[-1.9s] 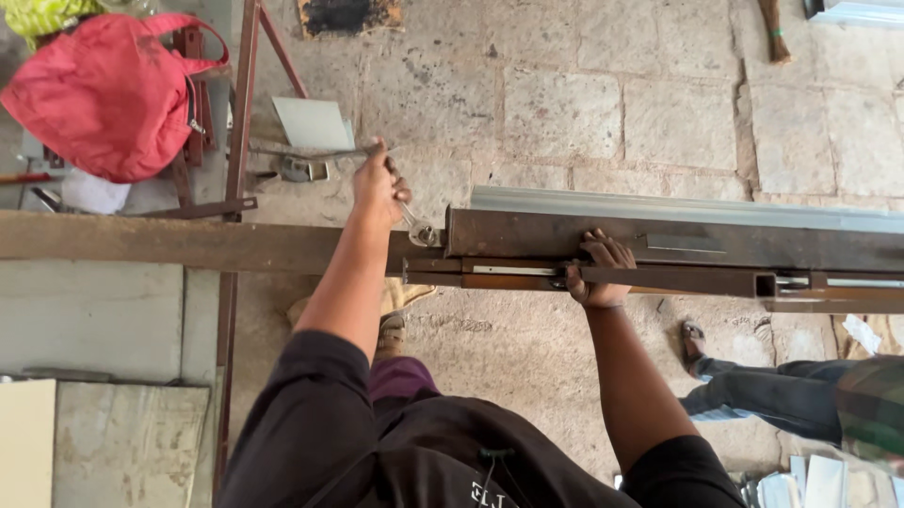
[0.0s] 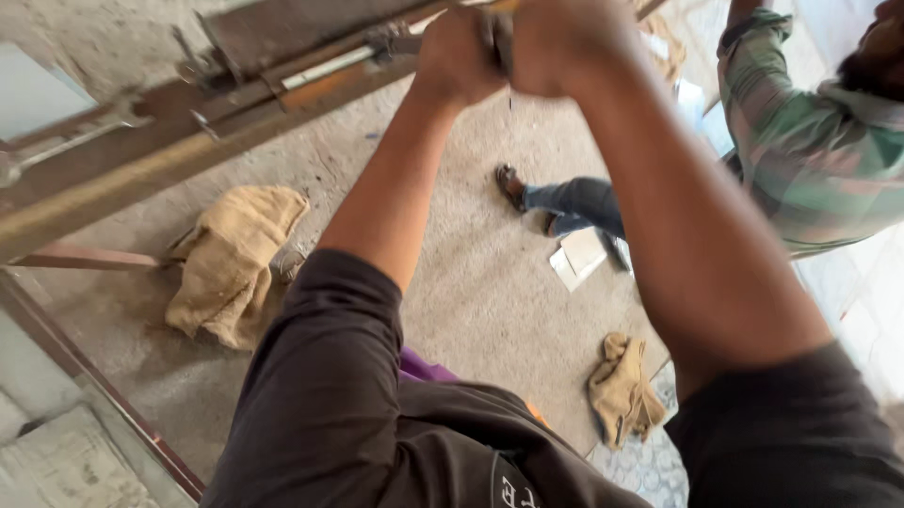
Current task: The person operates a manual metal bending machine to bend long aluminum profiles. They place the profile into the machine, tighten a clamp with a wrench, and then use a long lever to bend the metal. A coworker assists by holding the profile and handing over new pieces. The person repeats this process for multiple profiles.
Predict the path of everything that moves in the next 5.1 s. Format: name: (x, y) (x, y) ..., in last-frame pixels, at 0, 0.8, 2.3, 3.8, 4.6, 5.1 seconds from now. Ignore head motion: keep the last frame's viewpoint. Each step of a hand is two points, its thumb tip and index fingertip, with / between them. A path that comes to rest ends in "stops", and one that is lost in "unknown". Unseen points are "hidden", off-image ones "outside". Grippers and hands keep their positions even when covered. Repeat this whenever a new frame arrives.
rusty bending bar with lever handles: (403, 45) (676, 26) outside (348, 93) (92, 300) (5, 396)
long silver sheet-metal profile: (339, 63) outside outside outside stops
left hand: (508, 65)/(491, 61) (484, 265)/(475, 261) (496, 207)/(494, 200) (367, 120)/(370, 135) (116, 283)/(145, 286) (44, 374)/(74, 377)
right hand: (525, 73)/(535, 58) (472, 274)/(479, 259) (502, 215)/(506, 215) (564, 196)/(570, 167) (486, 245)/(486, 225) (428, 316)/(426, 287)

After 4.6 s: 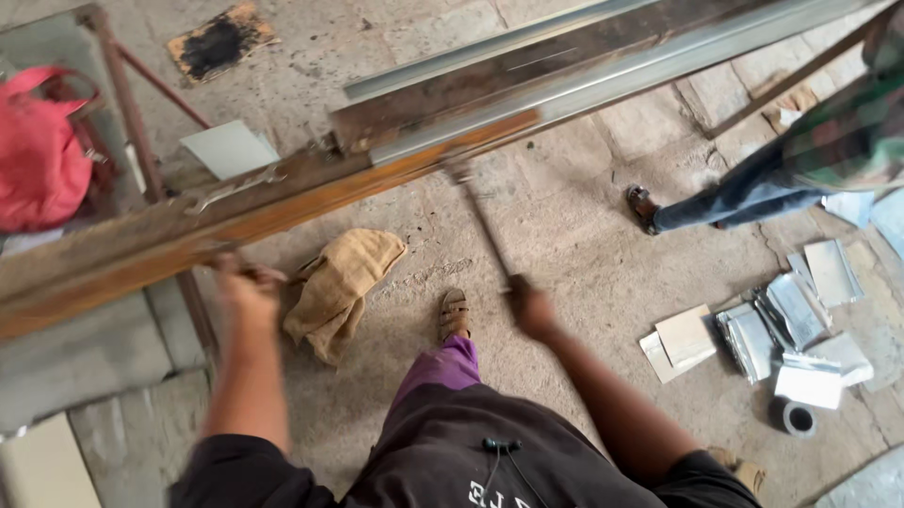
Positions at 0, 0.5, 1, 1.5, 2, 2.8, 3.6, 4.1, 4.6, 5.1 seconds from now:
silver open-ended wrench: (236, 189) (236, 189) (236, 189) (236, 189) (236, 189) (270, 257) (256, 241) (237, 217) (276, 218) (257, 210)
rusty bending bar with lever handles: (212, 244) (130, 297) outside outside outside stops
steel clamp nut: (325, 145) (325, 145) (325, 145) (325, 145) (325, 145) (325, 145) (325, 145) (325, 145) (314, 229) (309, 218)
left hand: (226, 246)/(242, 255) (152, 299)/(168, 309) outside (43, 421)/(58, 427) (280, 279)/(254, 237) (265, 281)/(260, 273) (272, 263)/(280, 268) (260, 220)/(259, 227) (284, 213)/(272, 206) (243, 208)/(257, 205)
right hand: (506, 292)/(510, 276) (442, 340)/(447, 315) (191, 456)/(208, 383) (42, 269)/(50, 314) (310, 292)/(314, 271) (473, 261)/(467, 259) (441, 264)/(439, 262) (442, 266)/(442, 268) (442, 272)/(442, 271) (439, 275)/(440, 272)

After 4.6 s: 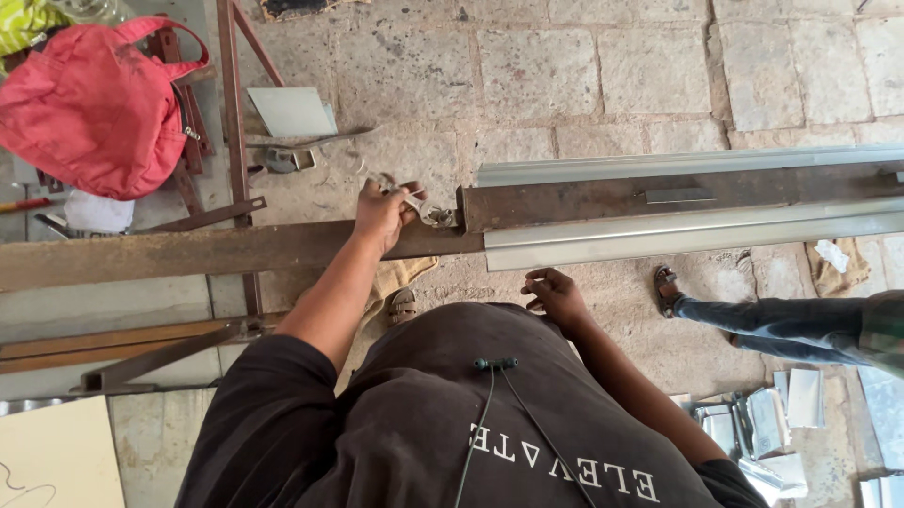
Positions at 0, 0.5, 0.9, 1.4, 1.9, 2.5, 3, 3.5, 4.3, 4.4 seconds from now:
silver open-ended wrench: (414, 202) (413, 197) (417, 205) (469, 252) (487, 212) (390, 190) (463, 203) (337, 214) stops
left hand: (405, 189)/(395, 179) (380, 180)/(393, 180) (344, 170)/(367, 187) (522, 333)/(514, 318) (557, 225)/(556, 194) (259, 232)/(274, 237) (398, 237)/(397, 213) (353, 247)/(357, 231) (377, 238)/(376, 220) (387, 236)/(385, 216)
right hand: (532, 283)/(529, 280) (529, 285)/(527, 280) (517, 296)/(516, 289) (502, 275)/(483, 276) (546, 164)/(532, 169) (372, 205)/(379, 191) (541, 230)/(532, 230) (451, 223)/(466, 188) (450, 214)/(448, 199) (452, 217)/(452, 196)

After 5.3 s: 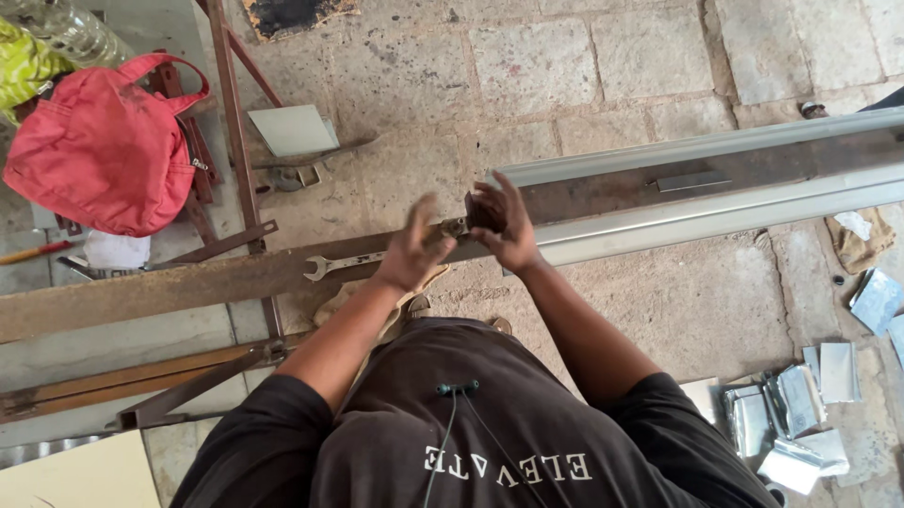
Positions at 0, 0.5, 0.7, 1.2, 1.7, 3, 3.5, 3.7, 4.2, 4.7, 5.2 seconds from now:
left hand: (444, 240)/(431, 217) (447, 213)/(439, 202) (463, 237)/(456, 213) (413, 180)/(397, 167) (457, 245)/(450, 238) (431, 253)/(434, 246) (456, 216)/(438, 200) (484, 276)/(469, 237) (461, 233)/(451, 223) (488, 238)/(470, 219) (485, 313)/(493, 287)
right hand: (473, 230)/(497, 175) (626, 500)/(586, 482) outside outside outside (487, 218)/(481, 202) (523, 199)/(523, 192) (526, 195)/(527, 189) stops

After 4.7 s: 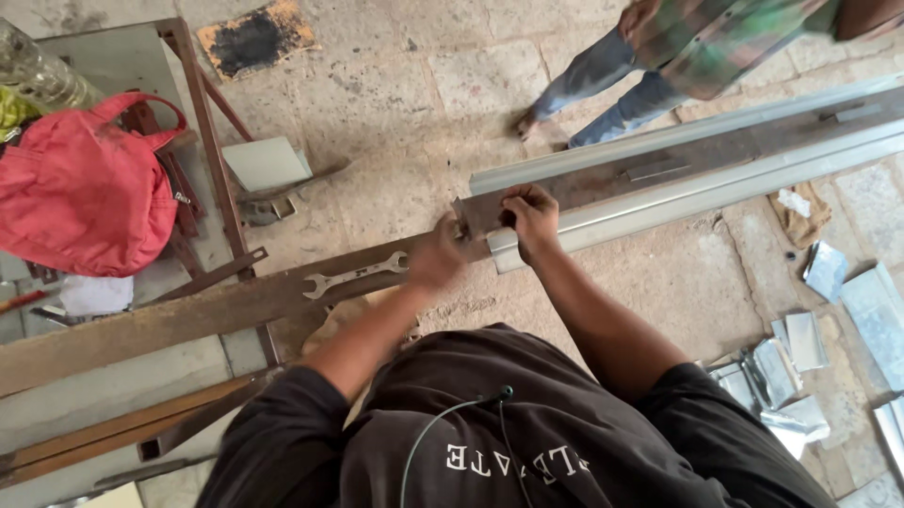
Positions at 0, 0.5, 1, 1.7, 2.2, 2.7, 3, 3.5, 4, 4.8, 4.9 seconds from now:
long dark steel clamp beam: (713, 155) (713, 155) (713, 155) (713, 155) (713, 155) (713, 155) (713, 155) (671, 195) (729, 163) (738, 153) (736, 152)
steel clamp nut: (452, 230) (442, 228) (447, 231) (439, 216) (534, 237) stops
left hand: (478, 245)/(457, 228) (482, 317)/(486, 292) (475, 268)/(446, 230) (467, 266)/(452, 260) (511, 294)/(490, 303) (573, 287)/(561, 283) (548, 244)/(537, 248) (492, 223)/(493, 228) (507, 185)/(499, 190) (522, 171)/(524, 178) (520, 173)/(522, 182)
right hand: (508, 200)/(508, 195) (514, 199)/(512, 195) (515, 194)/(514, 190) (524, 192)/(523, 189) (615, 196)/(616, 193) (650, 225)/(650, 220) (714, 211)/(715, 204) (801, 180)/(761, 182) (871, 119)/(831, 119) (856, 112)/(827, 116) (856, 111)/(827, 116)

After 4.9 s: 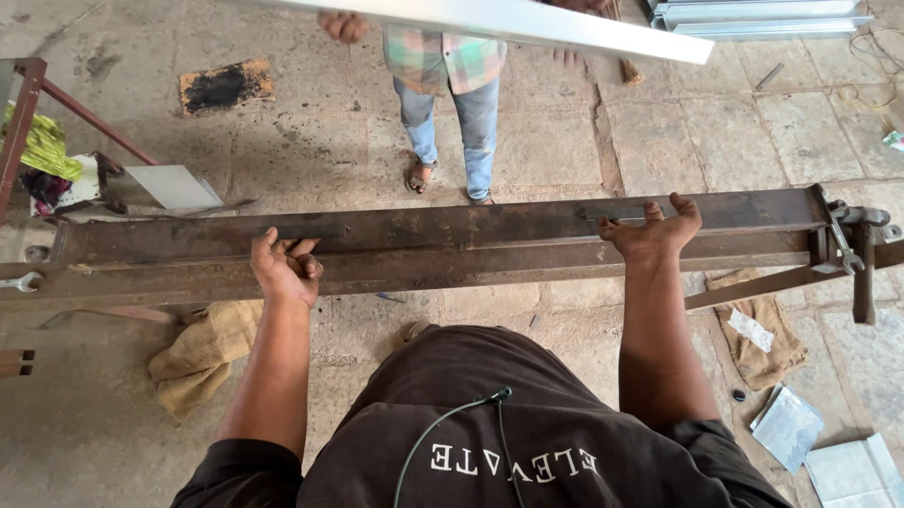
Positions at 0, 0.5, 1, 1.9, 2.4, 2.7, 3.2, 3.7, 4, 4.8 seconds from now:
long dark steel clamp beam: (452, 227) (451, 225) (447, 226) (445, 241) (446, 245) (414, 250) (442, 245) (413, 240) (432, 243) (432, 243)
left hand: (269, 231)/(293, 241) (266, 231)/(290, 242) (267, 235)/(290, 244) (274, 248)/(299, 254) (279, 254)/(296, 256) (273, 258)/(295, 263) (287, 270)/(298, 268) (289, 395)/(292, 388) (275, 470)/(264, 465) outside
right hand: (674, 198)/(652, 203) (675, 194)/(651, 198) (674, 194)/(647, 194) (657, 209)/(634, 209) (653, 208)/(635, 213) (654, 205)/(631, 208) (625, 214)/(609, 212) (544, 236)/(538, 236) (411, 279)/(410, 280) (144, 278)/(148, 264)

